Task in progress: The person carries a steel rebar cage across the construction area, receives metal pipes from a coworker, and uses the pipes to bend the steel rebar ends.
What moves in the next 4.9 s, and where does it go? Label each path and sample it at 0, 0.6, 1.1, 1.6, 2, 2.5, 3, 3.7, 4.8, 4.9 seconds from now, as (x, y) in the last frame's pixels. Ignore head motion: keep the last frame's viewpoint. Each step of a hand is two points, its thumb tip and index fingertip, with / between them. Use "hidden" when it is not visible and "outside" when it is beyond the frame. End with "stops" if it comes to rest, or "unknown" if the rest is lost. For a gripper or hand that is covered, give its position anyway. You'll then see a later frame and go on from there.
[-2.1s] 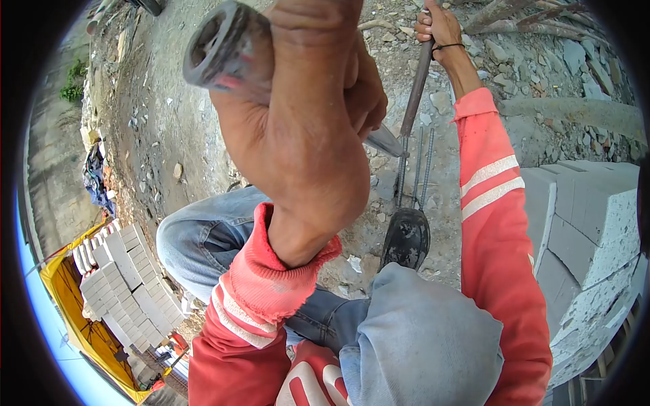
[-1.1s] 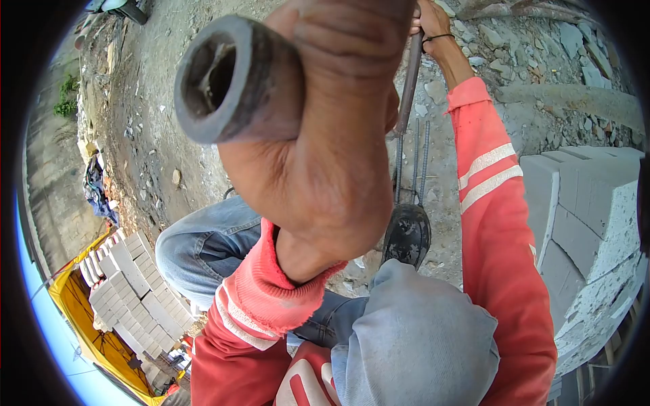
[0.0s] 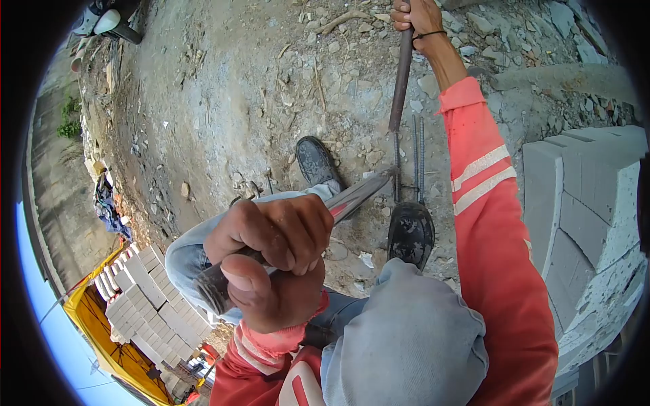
silver metal pipe with socket end: (340, 206) (307, 125) (318, 171) (328, 237) (313, 241) (317, 213) (340, 245) (326, 225) (330, 205) (331, 203)
left hand: (214, 291)/(287, 262) (165, 47)/(222, 101) (183, 219)/(241, 233) (310, 330)/(298, 320) (248, 316)/(282, 311) (237, 300)/(284, 291) (340, 348)/(323, 324) (291, 306)/(294, 243) (287, 290)/(287, 248) (287, 288)/(288, 247)

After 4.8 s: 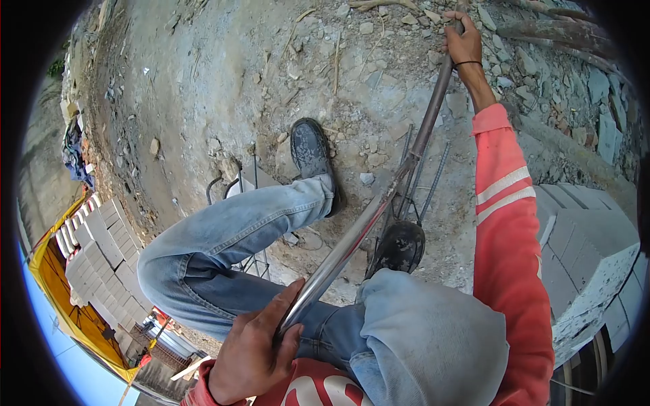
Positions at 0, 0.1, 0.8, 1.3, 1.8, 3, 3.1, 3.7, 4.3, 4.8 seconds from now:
silver metal pipe with socket end: (351, 240) (353, 238) (341, 247) (348, 297) (334, 332) (349, 358) (344, 355) (334, 334) (332, 331) (338, 327)
dark rusty bending pipe: (441, 86) (446, 88) (503, 122) (479, 226) (491, 237) (527, 148) (524, 146) (517, 123) (519, 161) (520, 155)
left hand: (298, 332)/(296, 284) (297, 330)/(298, 283) (280, 335)/(296, 286) (304, 360)/(311, 321) (326, 372)/(325, 351) outside outside outside outside/(318, 405) outside/(324, 404)
right hand: (444, 25)/(444, 15) (455, 23)/(455, 16) (488, 68)/(482, 65) (475, 189)/(470, 159) (462, 176)/(442, 159) (476, 134)/(456, 147) (472, 134)/(452, 148) (449, 133)/(447, 133) (455, 142)/(452, 144) (515, 119)/(505, 131)

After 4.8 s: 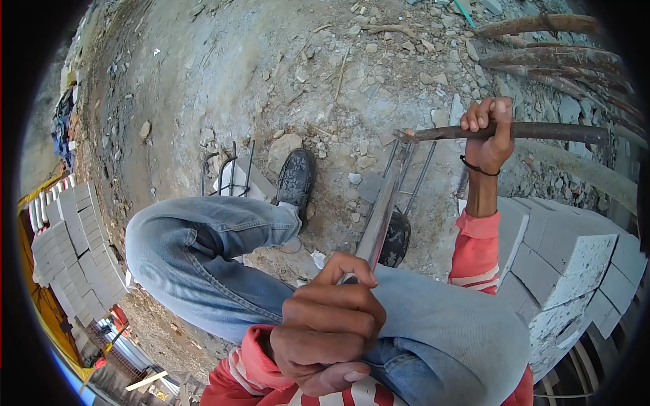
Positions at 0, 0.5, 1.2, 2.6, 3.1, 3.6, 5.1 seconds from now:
silver metal pipe with socket end: (379, 220) (383, 213) (390, 213) (390, 232) (394, 235) (415, 239) (398, 218)
dark rusty bending pipe: (496, 130) (494, 133) (500, 118) (450, 74) (488, 89) (487, 82) (430, 62)
left hand: (379, 375)/(348, 356) (371, 375)/(346, 352) (384, 392)/(355, 358) (393, 388)/(381, 368) (386, 378)/(360, 358) (412, 372)/(378, 359) (428, 377)/(408, 364)
right hand: (490, 103)/(484, 113) (597, 123)/(579, 136) (578, 84)/(568, 105) (493, 10)/(487, 11) (542, 25)/(531, 44) (535, 22)/(527, 33) outside

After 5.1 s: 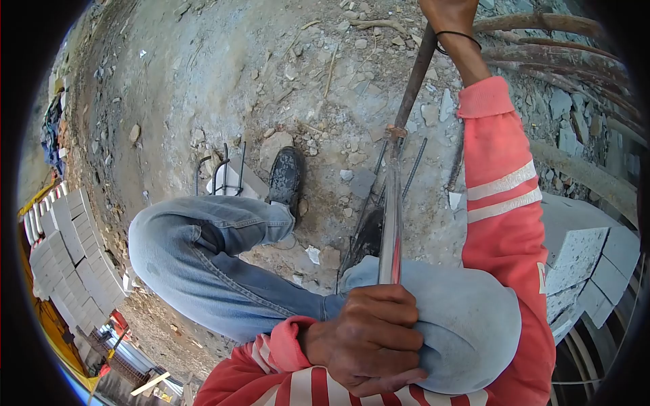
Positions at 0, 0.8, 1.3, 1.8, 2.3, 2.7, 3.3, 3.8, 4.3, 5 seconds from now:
silver metal pipe with socket end: (391, 225) (369, 223) (372, 253) (377, 255) (370, 240) (361, 230) (393, 212) (449, 179) (458, 170) (409, 185)
dark rusty bending pipe: (421, 63) (424, 65) (435, 59) (439, 63) (431, 68) (426, 71) (438, 62) (425, 64) (424, 63) (414, 67)
left hand: (422, 370)/(404, 359) (399, 367)/(381, 356) (418, 370)/(399, 363) (399, 376)/(379, 366) (388, 378)/(375, 368) (376, 368)/(340, 365) (440, 361)/(414, 350) (518, 316)/(463, 313) (491, 327)/(439, 317) (449, 348)/(419, 336)
right hand: outside outside outside outside outside outside outside/(468, 1) outside outside outside

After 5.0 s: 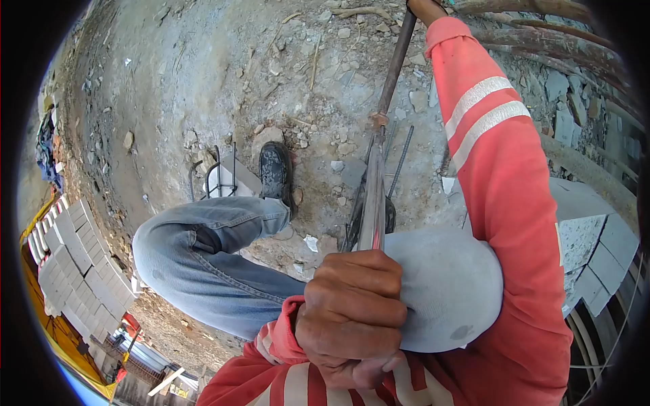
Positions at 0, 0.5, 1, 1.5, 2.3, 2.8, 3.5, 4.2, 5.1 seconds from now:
silver metal pipe with socket end: (374, 203) (358, 232) (357, 205) (373, 197) (355, 210) (357, 218) (342, 209) (354, 215) (383, 267)
dark rusty bending pipe: (399, 55) (425, 43) (429, 44) (422, 57) (447, 62) (459, 49) (420, 43) (468, 152) (473, 155)
left hand: (403, 355)/(384, 338) (396, 361)/(365, 341) (399, 357)/(378, 339) (415, 344)/(381, 346) (354, 348)/(337, 328) (375, 350)/(352, 331) (362, 349)/(354, 332) (349, 357)/(333, 326) (346, 351)/(326, 329)
right hand: outside outside outside outside (491, 8)/(488, 17) outside outside (482, 77)/(489, 82) (484, 207)/(495, 207)

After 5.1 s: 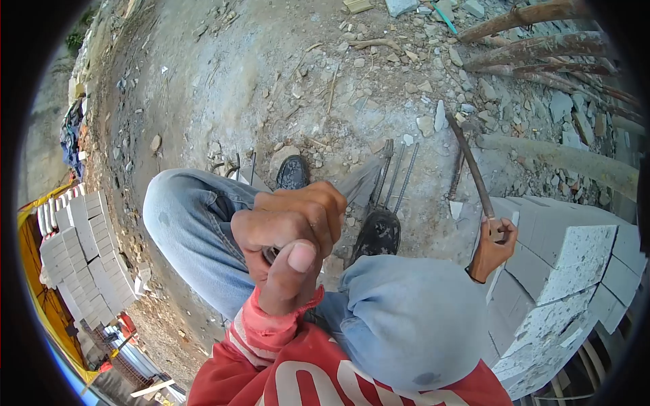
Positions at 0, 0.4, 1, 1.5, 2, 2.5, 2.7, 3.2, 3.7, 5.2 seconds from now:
silver metal pipe with socket end: (352, 185) (327, 165) (326, 135) (339, 141) (335, 128) (319, 134) (311, 141) (292, 122) (310, 122) (313, 132)
dark rusty bending pipe: (473, 167) (468, 94) (416, 79) (414, 90) (447, 107) (441, 59) (476, 56) (491, 111) (467, 102) (446, 93)
left hand: (305, 254)/(299, 266) (300, 259)/(298, 265) (267, 222)/(280, 247) (266, 183)/(275, 239) (272, 197)/(269, 237) (280, 224)/(281, 247) (277, 238)/(278, 251) (316, 164)/(304, 172) (343, 141)/(328, 155) (308, 161)/(286, 174)
right hand: (486, 218)/(499, 218) (507, 73)/(494, 73) (412, 15)/(413, 26) (408, 27)/(410, 36) (453, 45)/(458, 55) (430, 1)/(438, 9) (427, 18)/(435, 19) (444, 119)/(436, 105) (431, 122)/(424, 119) (413, 119)/(420, 117)

